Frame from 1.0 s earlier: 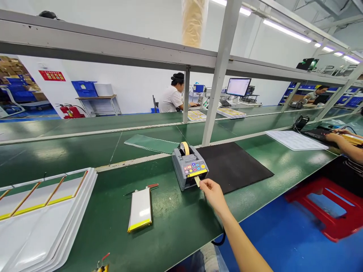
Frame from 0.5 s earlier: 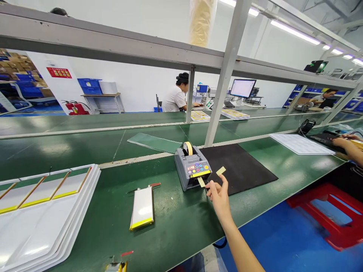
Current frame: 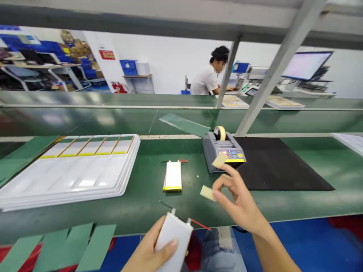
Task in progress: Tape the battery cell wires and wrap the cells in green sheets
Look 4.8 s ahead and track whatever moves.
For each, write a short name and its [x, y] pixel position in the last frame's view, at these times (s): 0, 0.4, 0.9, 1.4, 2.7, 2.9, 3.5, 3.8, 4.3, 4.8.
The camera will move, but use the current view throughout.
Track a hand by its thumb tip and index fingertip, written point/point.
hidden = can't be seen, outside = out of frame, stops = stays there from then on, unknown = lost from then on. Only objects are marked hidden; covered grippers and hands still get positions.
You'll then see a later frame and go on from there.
silver battery cell with wires: [172, 243] [180, 268] [182, 268] [176, 263] [179, 261] [180, 260] [178, 269] outside outside [165, 271]
beige tape piece: [220, 160] [175, 190] [172, 192] [197, 187] [182, 192] [180, 194] [176, 187] [197, 249] [197, 244] [190, 230]
beige tape piece: [208, 193] [195, 228] [193, 226] [185, 221] [186, 234] [186, 235] [183, 232] [179, 229] [179, 234] [173, 229]
left hand: [175, 240]/[174, 220] [188, 266]/[190, 251] [187, 266]/[192, 247] [179, 256]/[179, 227] [180, 262]/[181, 235] [181, 261]/[183, 238] [187, 259]/[186, 249] [181, 258]/[181, 251] [181, 265]/[186, 247] [177, 254]/[176, 246]
right hand: [215, 191]/[218, 167] [195, 230]/[177, 196] [191, 232]/[175, 197] [194, 215]/[196, 192] [189, 231]/[185, 199] [189, 230]/[182, 202] [186, 230]/[179, 196] [194, 242]/[204, 237] [196, 254]/[201, 238] [191, 244]/[185, 224]

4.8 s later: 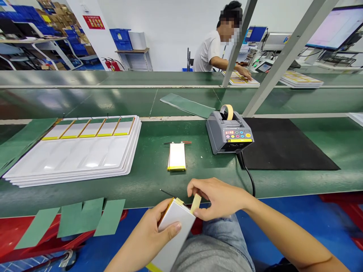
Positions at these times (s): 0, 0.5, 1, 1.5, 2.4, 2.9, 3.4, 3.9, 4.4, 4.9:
silver battery cell with wires: [173, 236] [177, 224] [176, 225] [176, 228] [135, 265] outside outside outside outside [142, 245]
green insulation sheet: [109, 217] [109, 217] [109, 217] [109, 217] [109, 217] [109, 217] [109, 217] [106, 223] [92, 254] [158, 234]
beige tape piece: [196, 203] [192, 204] [191, 209] [190, 211] [152, 228] hidden hidden hidden hidden hidden
beige tape piece: [179, 202] [178, 206] [178, 219] [180, 223] [136, 232] hidden hidden hidden hidden hidden
left hand: [184, 223]/[182, 215] [179, 222]/[180, 204] [177, 231]/[178, 212] [176, 232]/[181, 215] [143, 249]/[144, 234] [104, 250]/[113, 241] [100, 247]/[110, 237] [94, 235]/[105, 242] outside [153, 252]/[146, 200]
right hand: [197, 215]/[190, 198] [191, 207]/[188, 204] [192, 214]/[192, 208] [194, 211]/[198, 217] [146, 242]/[146, 234] [106, 252]/[114, 237] [101, 243]/[109, 233] [98, 234]/[109, 236] outside/[99, 241] [146, 216]/[160, 213]

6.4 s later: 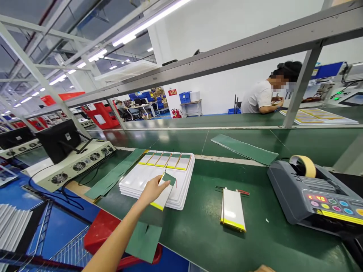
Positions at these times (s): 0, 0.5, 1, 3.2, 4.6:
silver battery cell with wires: [163, 192] [175, 183] stops
silver battery cell with wires: [233, 209] [233, 209] [233, 209] outside outside
green insulation sheet: [168, 179] [178, 173] [182, 172] stops
beige tape piece: hidden hidden hidden outside [281, 231]
beige tape piece: hidden hidden hidden [322, 251] [265, 271]
left hand: [170, 181]/[166, 184] [178, 172]/[174, 172] [203, 184]/[199, 172] outside/[246, 255] outside

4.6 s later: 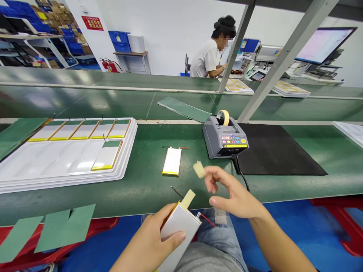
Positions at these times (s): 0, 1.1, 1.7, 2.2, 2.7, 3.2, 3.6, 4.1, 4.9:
silver battery cell with wires: [178, 236] [174, 227] [181, 223] [181, 219] [181, 221] [174, 222] [172, 226] [169, 228] outside
beige tape piece: [199, 169] [193, 199] [190, 210] [194, 204] [197, 198] [186, 205] [185, 208] [181, 212] [98, 251]
beige tape piece: [188, 199] [181, 194] [184, 211] [185, 207] [183, 203] [177, 208] [175, 214] [172, 222] [79, 259]
left hand: [182, 233]/[186, 209] [177, 222]/[176, 203] [182, 229]/[183, 199] [183, 225]/[184, 206] [180, 221]/[177, 201] [176, 224]/[174, 205] [174, 229]/[171, 209] [169, 234]/[168, 223] [84, 271]/[96, 255]
right hand: [207, 200]/[201, 177] [195, 204]/[194, 197] [186, 210]/[191, 212] [188, 205]/[191, 209] [190, 195]/[189, 186] [188, 206]/[187, 206] [187, 209]/[189, 208] [179, 216]/[185, 214] outside/[97, 259]

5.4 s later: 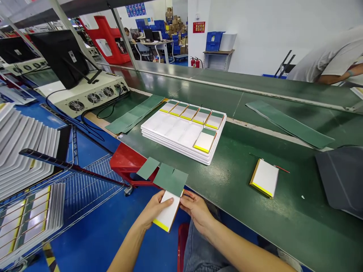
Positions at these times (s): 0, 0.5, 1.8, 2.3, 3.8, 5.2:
silver battery cell with wires: [167, 211] [166, 210] [273, 256] outside [187, 131] [216, 132]
green insulation sheet: [178, 182] [177, 183] [273, 253] [316, 249] [193, 125] [218, 124]
left hand: [176, 198]/[174, 195] [176, 197]/[173, 194] [255, 252]/[234, 196] [301, 254]/[282, 237] [191, 125]/[186, 120] unknown
right hand: [179, 198]/[181, 192] [179, 192]/[178, 190] [262, 228]/[263, 236] outside/[286, 218] unknown

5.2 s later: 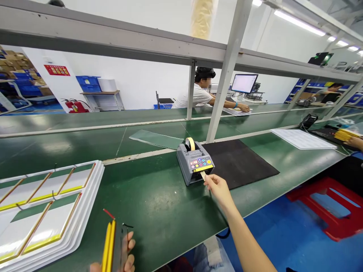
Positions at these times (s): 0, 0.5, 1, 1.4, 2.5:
beige tape piece: [204, 176] [221, 166] [198, 185] [151, 219] outside
beige tape piece: hidden [204, 177] [181, 214] [170, 264] [162, 260]
right hand: [206, 175]/[205, 184] [213, 175]/[219, 169] [189, 215]/[188, 187] [166, 269]/[151, 226] outside/[183, 268]

